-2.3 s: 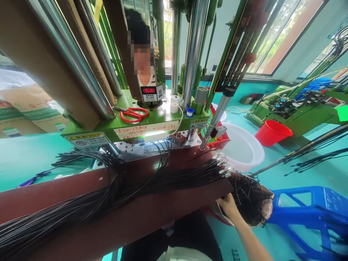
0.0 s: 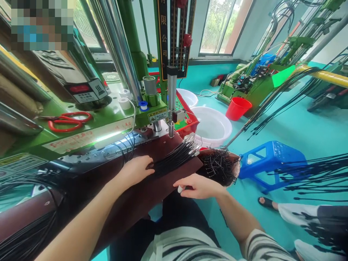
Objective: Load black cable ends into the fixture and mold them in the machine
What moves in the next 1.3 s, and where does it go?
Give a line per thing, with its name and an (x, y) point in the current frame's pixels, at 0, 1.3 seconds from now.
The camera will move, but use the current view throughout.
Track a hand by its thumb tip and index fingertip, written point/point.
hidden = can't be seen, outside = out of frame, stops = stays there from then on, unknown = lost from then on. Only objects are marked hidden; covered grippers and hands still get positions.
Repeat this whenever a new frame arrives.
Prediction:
right hand: (182, 194)/(173, 187) (154, 190)/(142, 193)

